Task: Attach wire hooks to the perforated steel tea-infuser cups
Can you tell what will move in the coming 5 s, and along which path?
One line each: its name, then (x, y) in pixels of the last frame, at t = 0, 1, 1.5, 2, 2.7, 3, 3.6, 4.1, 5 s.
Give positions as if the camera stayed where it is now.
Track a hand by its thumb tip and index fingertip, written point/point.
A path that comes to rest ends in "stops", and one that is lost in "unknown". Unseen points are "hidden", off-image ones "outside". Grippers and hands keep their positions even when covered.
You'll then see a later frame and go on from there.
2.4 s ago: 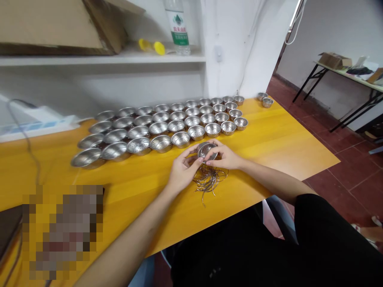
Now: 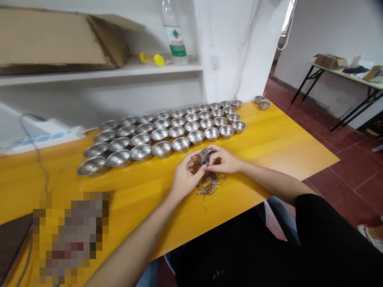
perforated steel infuser cup: (207, 157) (209, 157) (209, 158) (208, 159) (207, 158) (203, 156) (202, 153) stops
left hand: (207, 165)/(202, 152) (208, 166)/(204, 153) (208, 165)/(203, 151) (209, 166)/(205, 151) (207, 168)/(205, 154) (203, 160)/(199, 148) (202, 157)/(195, 147) stops
right hand: (204, 171)/(211, 168) (206, 170)/(211, 167) (205, 169)/(210, 166) (206, 169)/(211, 166) (206, 171)/(211, 170) (205, 165)/(212, 164) (210, 150)/(205, 148) (207, 157)/(202, 149) (205, 158)/(211, 156)

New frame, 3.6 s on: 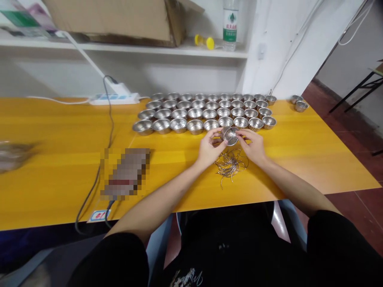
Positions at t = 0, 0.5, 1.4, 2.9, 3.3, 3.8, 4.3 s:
perforated steel infuser cup: (230, 136) (230, 134) (233, 134) hidden (305, 113) stops
left hand: (228, 141)/(223, 130) (230, 143)/(225, 129) (229, 141)/(223, 129) (221, 136)/(216, 129) (222, 138)/(218, 131) (226, 142)/(225, 141) (227, 146)/(228, 145)
right hand: (237, 136)/(233, 134) (232, 142)/(229, 134) (232, 142)/(236, 143) unknown

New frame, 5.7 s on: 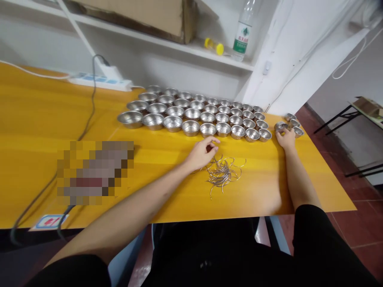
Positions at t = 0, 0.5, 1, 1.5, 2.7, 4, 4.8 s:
perforated steel infuser cup: (281, 128) (293, 126) (236, 133) (203, 130) (216, 141) (220, 146) (219, 146)
left hand: (217, 148)/(219, 144) (216, 147)/(219, 144) (219, 144)/(219, 135) (210, 133)/(203, 123) (222, 149)/(220, 135) (223, 156)/(225, 136) (223, 155)/(225, 136)
right hand: (276, 132)/(278, 133) (287, 124)/(291, 125) (228, 143)/(229, 128) (228, 141)/(228, 145) (244, 161)/(249, 158) (241, 156)/(239, 157) (240, 157)/(238, 158)

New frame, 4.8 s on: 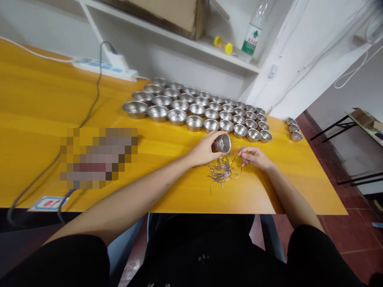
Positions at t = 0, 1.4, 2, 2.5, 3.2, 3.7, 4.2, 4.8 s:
perforated steel infuser cup: (222, 143) (225, 148) (225, 149) (226, 152) (234, 149) (235, 153) (230, 146) (231, 148)
curved wire hook: (237, 149) (238, 148) (237, 149) (236, 153) (235, 147) (234, 147) (231, 143) (231, 141)
left hand: (225, 153)/(228, 134) (226, 159)/(231, 139) (226, 159)/(232, 140) (227, 162)/(236, 142) (228, 150)/(232, 136) (226, 149)/(225, 152) (225, 144)/(221, 148) (226, 140)/(220, 146)
right hand: (242, 155)/(239, 156) (240, 157)/(237, 157) (240, 157)/(238, 157) (236, 158)/(234, 157) (242, 150)/(240, 152) (240, 150)/(237, 151) (236, 148)/(237, 148) (238, 145)/(239, 148)

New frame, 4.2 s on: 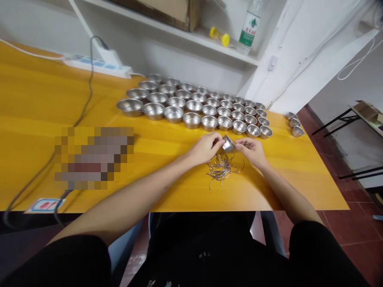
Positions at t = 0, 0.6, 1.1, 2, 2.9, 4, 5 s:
perforated steel infuser cup: (229, 144) (230, 146) (238, 148) (243, 150) (240, 145) (254, 136) (241, 143)
right hand: (235, 146)/(236, 145) (236, 143)/(238, 146) (239, 141)/(240, 143) (242, 142)/(246, 146) (245, 141)/(247, 146) (245, 142)/(247, 146) (244, 141)/(245, 143)

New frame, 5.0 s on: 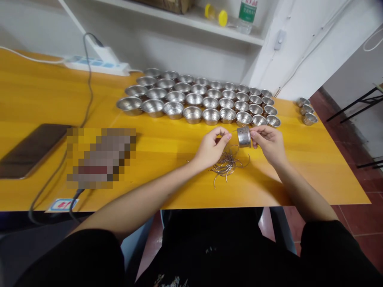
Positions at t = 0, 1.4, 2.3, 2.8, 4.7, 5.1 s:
perforated steel infuser cup: (244, 137) (264, 138) (251, 136) (243, 140) (239, 145) (236, 146)
left hand: (230, 137)/(226, 142) (231, 137)/(226, 142) (232, 139)/(228, 143) (231, 139)/(227, 144) (128, 110)/(120, 107) unknown
right hand: (248, 134)/(249, 136) (250, 138)/(261, 140) (252, 136)/(262, 139) (249, 137)/(260, 140) (242, 142)/(245, 140) (238, 143)/(241, 141)

